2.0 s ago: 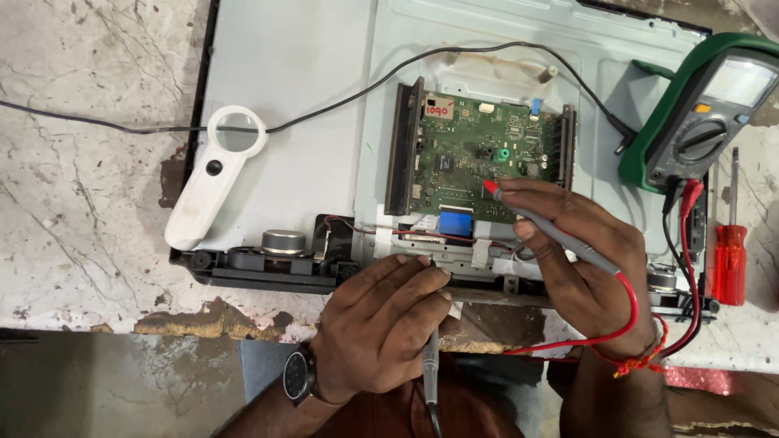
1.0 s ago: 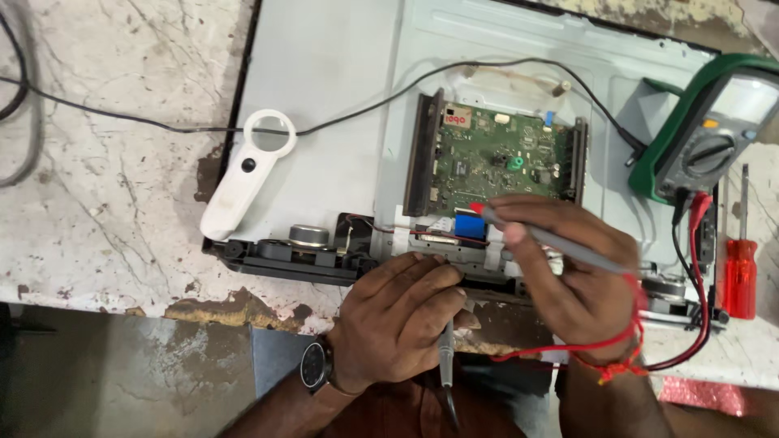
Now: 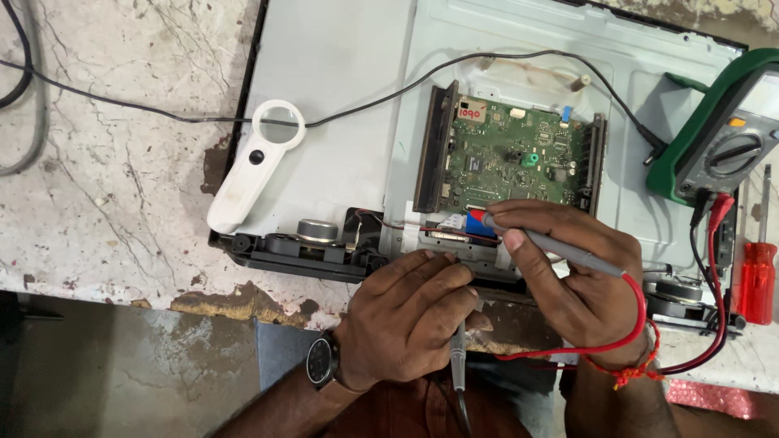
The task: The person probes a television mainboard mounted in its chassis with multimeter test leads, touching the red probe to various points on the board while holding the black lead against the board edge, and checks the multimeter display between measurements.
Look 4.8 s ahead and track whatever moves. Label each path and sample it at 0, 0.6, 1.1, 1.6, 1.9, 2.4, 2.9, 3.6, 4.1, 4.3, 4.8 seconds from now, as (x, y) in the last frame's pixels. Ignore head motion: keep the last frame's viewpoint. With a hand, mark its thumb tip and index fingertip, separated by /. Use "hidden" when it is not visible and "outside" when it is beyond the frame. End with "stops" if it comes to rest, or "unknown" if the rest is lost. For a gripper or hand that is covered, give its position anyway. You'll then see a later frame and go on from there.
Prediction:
grey test probe with red tip and red lead: (549, 245) (544, 242) (537, 237) (533, 239) (530, 238) (535, 222) (529, 223) stops
right hand: (512, 234)/(504, 218) (507, 233)/(497, 218) (500, 228)/(491, 210) (497, 231)/(485, 210) (498, 231)/(486, 211) (504, 214)/(494, 193) (497, 219)/(487, 193) (500, 213)/(490, 193) (499, 215)/(491, 195) (500, 213)/(492, 196) (498, 215)/(488, 190)

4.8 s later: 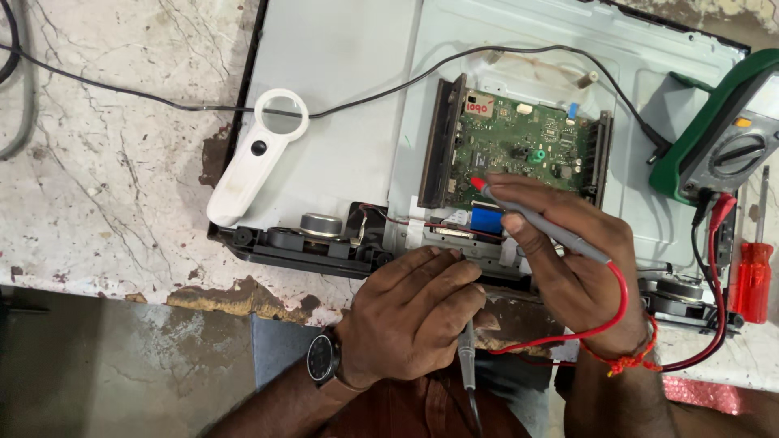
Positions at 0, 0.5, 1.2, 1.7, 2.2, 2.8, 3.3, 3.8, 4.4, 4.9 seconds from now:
grey test probe with red tip and red lead: (542, 223) (545, 223) (549, 224) (553, 224) (565, 229) (563, 236) (563, 237) (559, 238) (551, 234) (550, 234)
right hand: (510, 216)/(500, 190) (513, 215)/(503, 191) (515, 215)/(506, 195) (519, 217)/(510, 196) (532, 218)/(523, 200) (528, 225)/(515, 209) (528, 230)/(515, 212) (523, 229)/(510, 214) (517, 227)/(507, 209) (516, 227)/(504, 209)

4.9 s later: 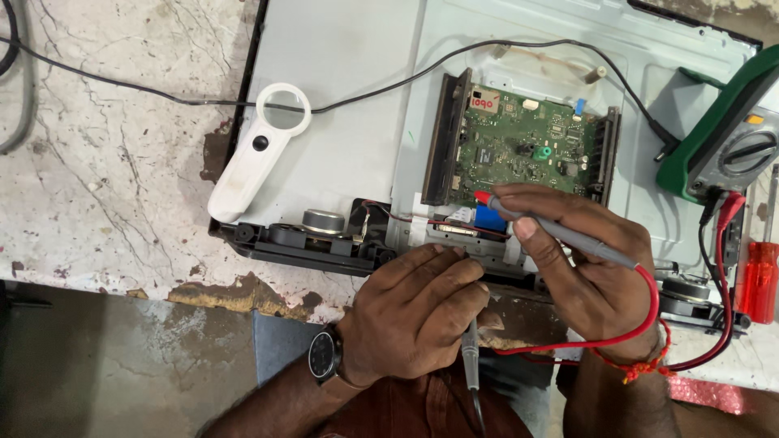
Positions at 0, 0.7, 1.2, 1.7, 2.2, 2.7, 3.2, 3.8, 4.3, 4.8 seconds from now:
grey test probe with red tip and red lead: (556, 230) (659, 214) (702, 152) (611, 192) (597, 186) stops
left hand: (499, 314)/(479, 291) (482, 303)/(480, 287) (501, 308)/(490, 286) (502, 309)/(487, 287) (498, 305)/(488, 281) (493, 304)/(483, 283) (494, 307)/(483, 284) (488, 302)/(482, 283) (494, 307)/(483, 283) (498, 312)/(481, 284)
right hand: (521, 223)/(509, 205) (638, 199)/(623, 175) (629, 123)/(639, 110) (562, 179)/(562, 164) (552, 177)/(548, 162) stops

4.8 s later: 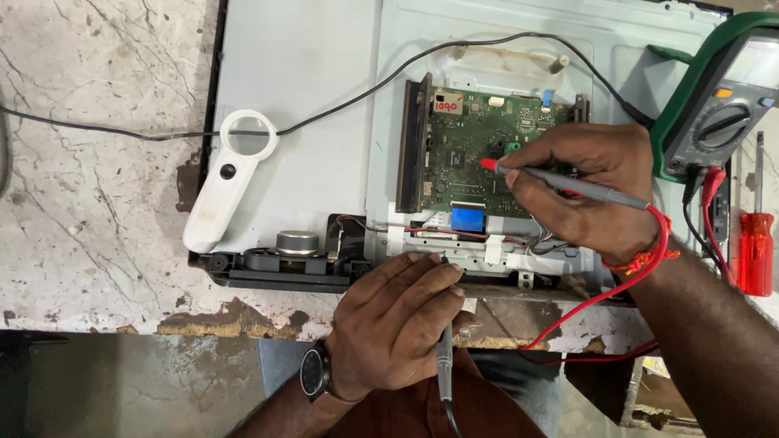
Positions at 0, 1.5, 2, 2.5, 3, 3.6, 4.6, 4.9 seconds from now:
grey test probe with red tip and red lead: (566, 184) (566, 187) (579, 170) (597, 172) (595, 175) (595, 174) (603, 171) (607, 170)
right hand: (516, 174)/(511, 164) (515, 177)/(509, 167) (532, 151)/(528, 137) (545, 168)/(538, 156) (541, 171)/(534, 163) (538, 170)/(533, 164) (546, 165)/(538, 163) (545, 164)/(544, 167)

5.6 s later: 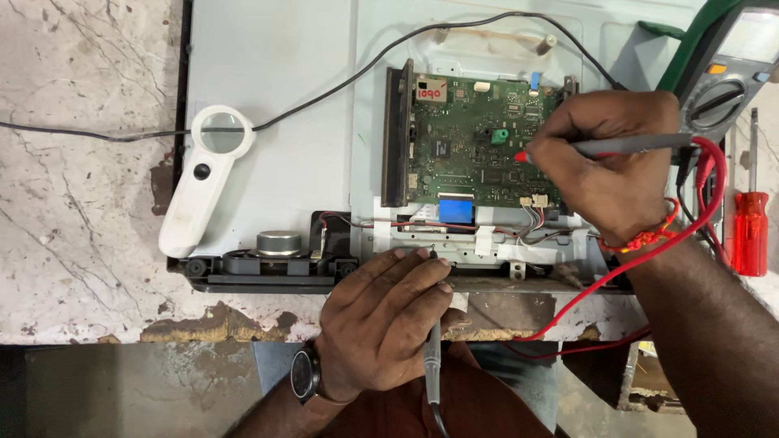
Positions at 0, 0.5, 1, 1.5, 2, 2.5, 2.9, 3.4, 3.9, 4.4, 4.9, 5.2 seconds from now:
grey test probe with red tip and red lead: (604, 147) (602, 148) (601, 147) (610, 140) (611, 140) (612, 140) (613, 139) (612, 139) (607, 139) (685, 141) (684, 163) (673, 116)
right hand: (543, 139)/(542, 151) (544, 141)/(540, 150) (544, 143)/(538, 155) (549, 141)/(548, 154) (554, 139)/(548, 150) (554, 142)/(551, 160) (555, 143)/(552, 156) (555, 142)/(550, 154) (551, 145)/(547, 156) (620, 118)/(611, 106) (634, 143)/(630, 119) (628, 98)/(635, 80)

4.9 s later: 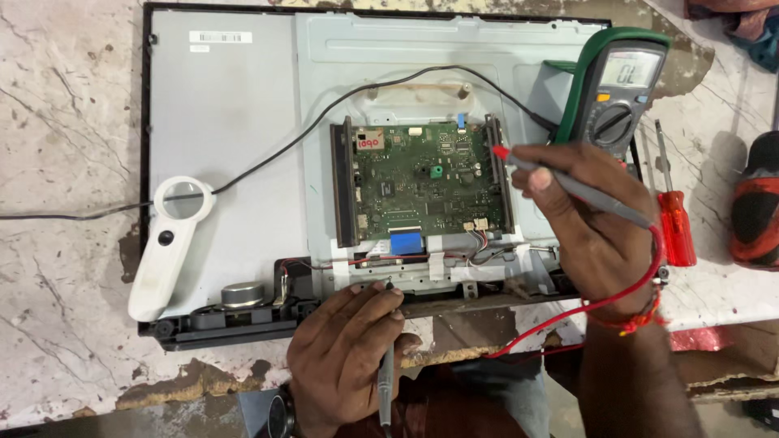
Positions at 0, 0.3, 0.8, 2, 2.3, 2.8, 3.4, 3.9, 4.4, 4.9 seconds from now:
grey test probe with red tip and red lead: (573, 187) (557, 151) (543, 171) (539, 172) (535, 171) (538, 172) (534, 171) (536, 170) (530, 167) (529, 167)
right hand: (532, 175)/(527, 156) (520, 140)/(524, 125) (515, 160)/(514, 148) (511, 168)/(508, 156) (509, 166)/(506, 151) (511, 168)/(505, 154) (510, 165)/(504, 151) (512, 166)/(508, 152) (504, 164)/(502, 145) (505, 165)/(501, 146)

